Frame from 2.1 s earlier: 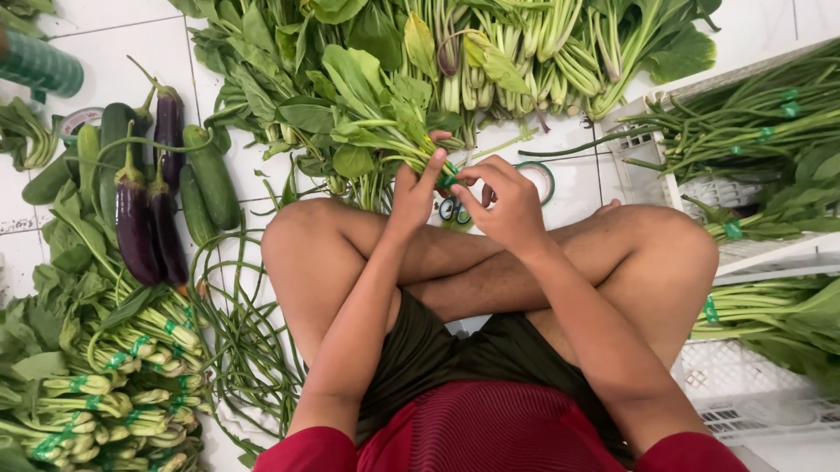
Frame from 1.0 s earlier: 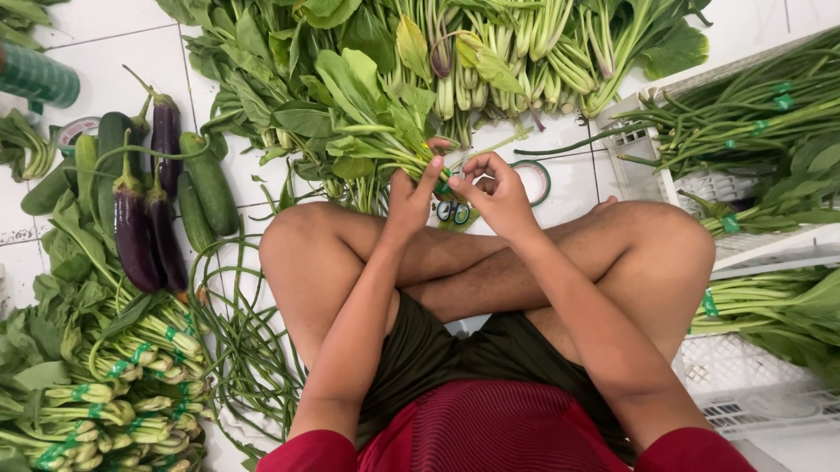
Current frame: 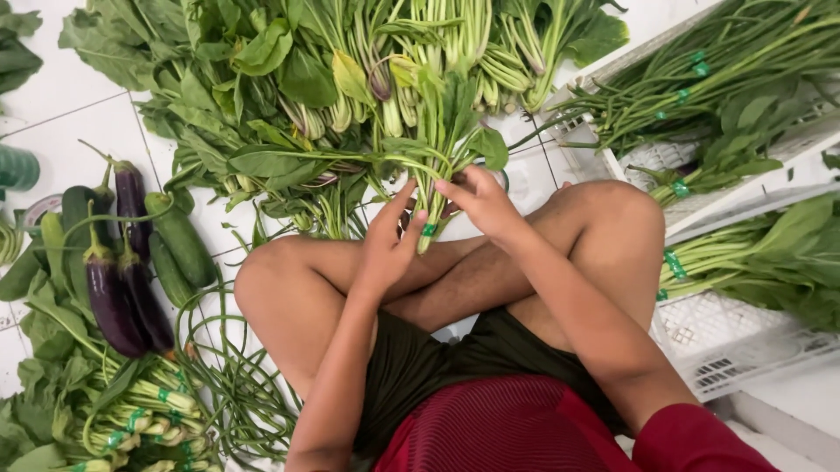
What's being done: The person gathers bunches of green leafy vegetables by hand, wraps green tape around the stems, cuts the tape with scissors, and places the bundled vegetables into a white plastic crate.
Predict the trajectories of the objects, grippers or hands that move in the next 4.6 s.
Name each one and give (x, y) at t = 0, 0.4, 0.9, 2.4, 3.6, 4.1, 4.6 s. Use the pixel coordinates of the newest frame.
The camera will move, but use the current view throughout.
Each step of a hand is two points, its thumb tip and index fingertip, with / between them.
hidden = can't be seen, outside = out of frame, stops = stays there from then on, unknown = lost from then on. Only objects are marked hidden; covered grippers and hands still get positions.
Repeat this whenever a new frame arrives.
taped bundle of leafy greens: (440, 155) (482, 152) (722, 218) (766, 296) (711, 185) (790, 276) (790, 276)
left hand: (422, 212)/(412, 178) (460, 221)/(467, 188) (683, 274)/(691, 239) (715, 329)/(731, 306) (649, 254)/(654, 249) (667, 199)/(652, 179) (436, 141)/(428, 135)
right hand: (436, 183)/(434, 172) (466, 187)/(463, 182) (692, 237)/(703, 229) (775, 286)/outside (751, 198)/(806, 173) (667, 167)/(684, 138) (450, 147)/(450, 132)

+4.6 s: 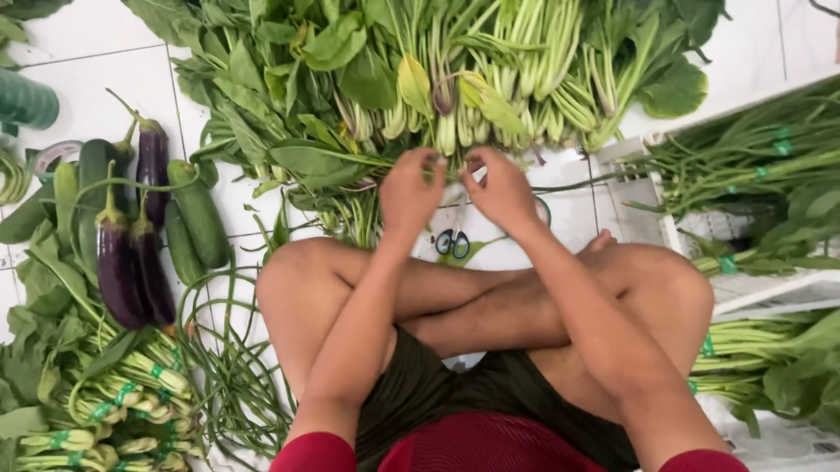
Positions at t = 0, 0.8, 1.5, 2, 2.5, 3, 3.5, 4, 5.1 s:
bunch of long-stemmed leafy greens: (441, 59) (441, 59) (441, 59) (441, 50) (432, 41) (462, 21) (514, 74) (499, 99) (473, 86)
left hand: (448, 166)/(440, 156) (460, 145)/(442, 135) (444, 143)/(433, 131) (415, 113)/(416, 109) (407, 94)/(421, 99) (410, 89)/(422, 84) (394, 107)/(399, 117) (409, 129)/(377, 104) (455, 151)/(443, 138)
right hand: (461, 175)/(465, 158) (473, 162)/(464, 138) (462, 144)/(466, 133) (430, 102)/(455, 89) (422, 111)/(439, 115) (469, 108)/(481, 98) (503, 164)/(506, 156) (466, 167)/(484, 148) (473, 154)/(486, 131)

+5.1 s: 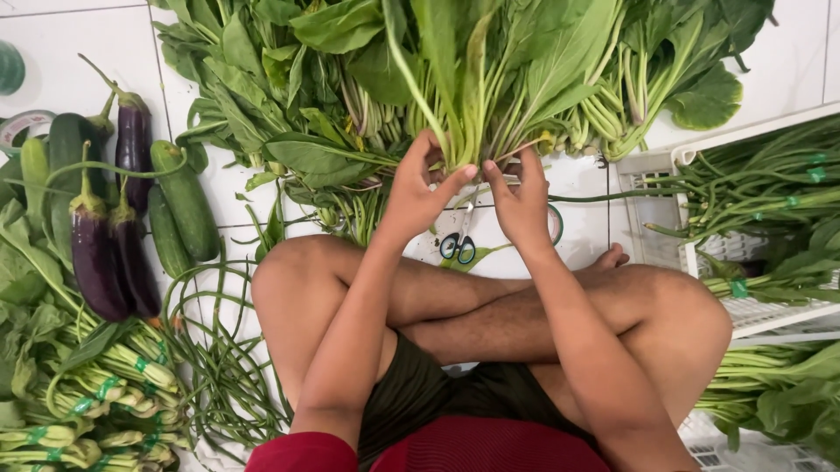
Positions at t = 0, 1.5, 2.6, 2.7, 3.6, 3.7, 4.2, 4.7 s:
bunch of long-stemmed leafy greens: (499, 92) (579, 151) (575, 140) (569, 142) (559, 135) stops
left hand: (474, 167)/(460, 150) (460, 145)/(478, 143) (429, 138)/(423, 125) (432, 139)/(428, 130) (506, 205)/(506, 184) (502, 207)/(507, 187) (510, 219)/(512, 187) (523, 230)/(510, 195)
right hand: (490, 163)/(505, 138) (522, 157)/(530, 139) (522, 169)/(522, 164) (523, 162)/(513, 162) (547, 154)/(524, 168) (553, 153)/(529, 163) (549, 149)/(520, 139) (515, 165)/(513, 147)

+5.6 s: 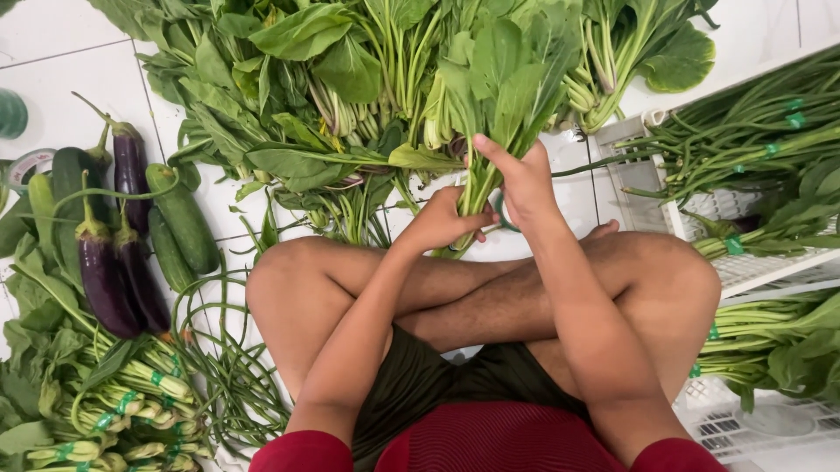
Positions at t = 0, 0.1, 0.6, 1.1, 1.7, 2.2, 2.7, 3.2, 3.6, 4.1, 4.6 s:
bunch of long-stemmed leafy greens: (501, 125) (500, 124) (492, 146) (489, 130) (406, 127) (404, 135) (401, 124) (406, 118) (402, 120) (394, 125) (358, 167)
roll of green tape: (507, 210) (507, 210) (507, 210) (507, 210) (525, 223) (513, 209) (471, 207) (475, 179) (461, 176) (449, 175) (422, 214)
left hand: (496, 220)/(492, 217) (499, 225)/(494, 218) (495, 242)/(503, 201) (480, 218)/(470, 226) (424, 188)/(423, 192) (423, 187)/(423, 185) (424, 178)/(426, 159) (454, 196)/(440, 169) (446, 191)/(435, 164) (446, 200)/(423, 171) (414, 211)/(391, 195)
right hand: (475, 138)/(491, 117) (475, 142)/(490, 118) (460, 183)/(465, 143) (460, 163)/(482, 138) (512, 217)/(528, 205) (506, 224)/(520, 221) (498, 197)/(479, 201) (502, 151)/(480, 147) (480, 154)/(470, 160) (463, 172)/(457, 175) (458, 211)/(455, 213)

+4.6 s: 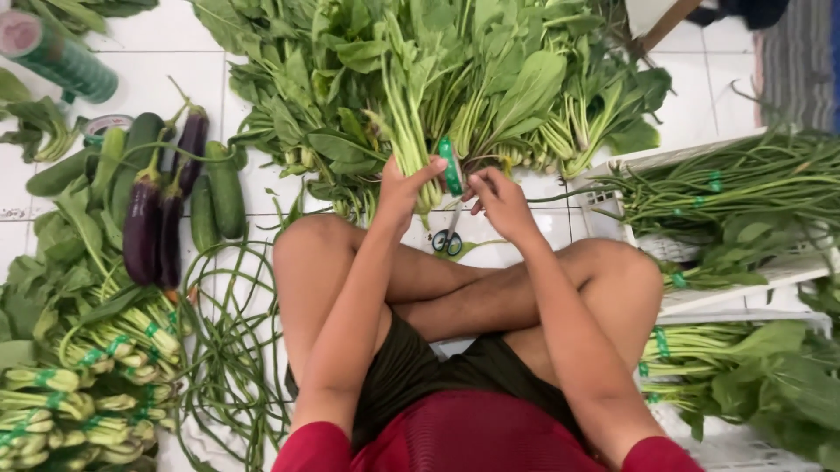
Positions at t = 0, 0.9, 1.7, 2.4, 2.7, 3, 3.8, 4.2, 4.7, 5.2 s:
bunch of long-stemmed leafy greens: (409, 125) (415, 119) (431, 204) (427, 186) (422, 209) (421, 212) (414, 206) (396, 202) (397, 202) (378, 199)
roll of green tape: (449, 167) (452, 183) (455, 240) (459, 227) (449, 240) (448, 245) (448, 248) (446, 254) (447, 259) (444, 264)
left hand: (445, 162)/(426, 155) (450, 175)/(428, 167) (454, 265)/(430, 241) (441, 255)/(421, 219) (445, 266)/(426, 238) (445, 273)/(425, 246) (439, 260)/(418, 241) (419, 233)/(406, 229) (425, 236)/(408, 228) (410, 232)/(393, 227)
right hand: (473, 178)/(468, 184) (442, 201)/(448, 185) (452, 239)/(451, 234) (451, 239)/(467, 210) (436, 257)/(461, 224) (446, 256)/(465, 224) (448, 253)/(460, 229) (458, 256)/(457, 247) (451, 266)/(466, 247) (467, 257)/(462, 244)

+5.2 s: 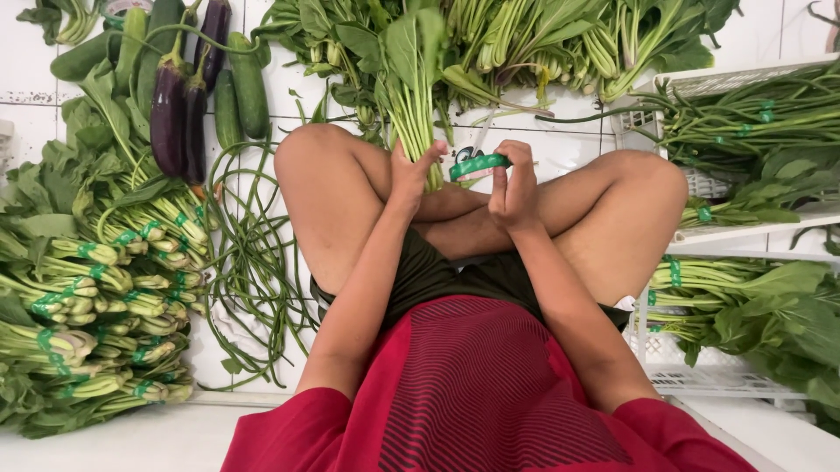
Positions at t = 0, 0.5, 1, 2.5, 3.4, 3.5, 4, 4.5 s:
bunch of long-stemmed leafy greens: (412, 102) (448, 114) (445, 108) stops
roll of green tape: (479, 167) (476, 169) (470, 147) stops
left hand: (443, 139)/(424, 135) (472, 187)/(454, 159) (469, 178)/(449, 153) stops
right hand: (503, 164)/(498, 150) (489, 166)/(482, 150) (468, 170)/(481, 152) (464, 163)/(472, 165) (467, 161)/(478, 160) (471, 160)/(474, 155) (478, 155)/(476, 153) (477, 155)/(478, 151)

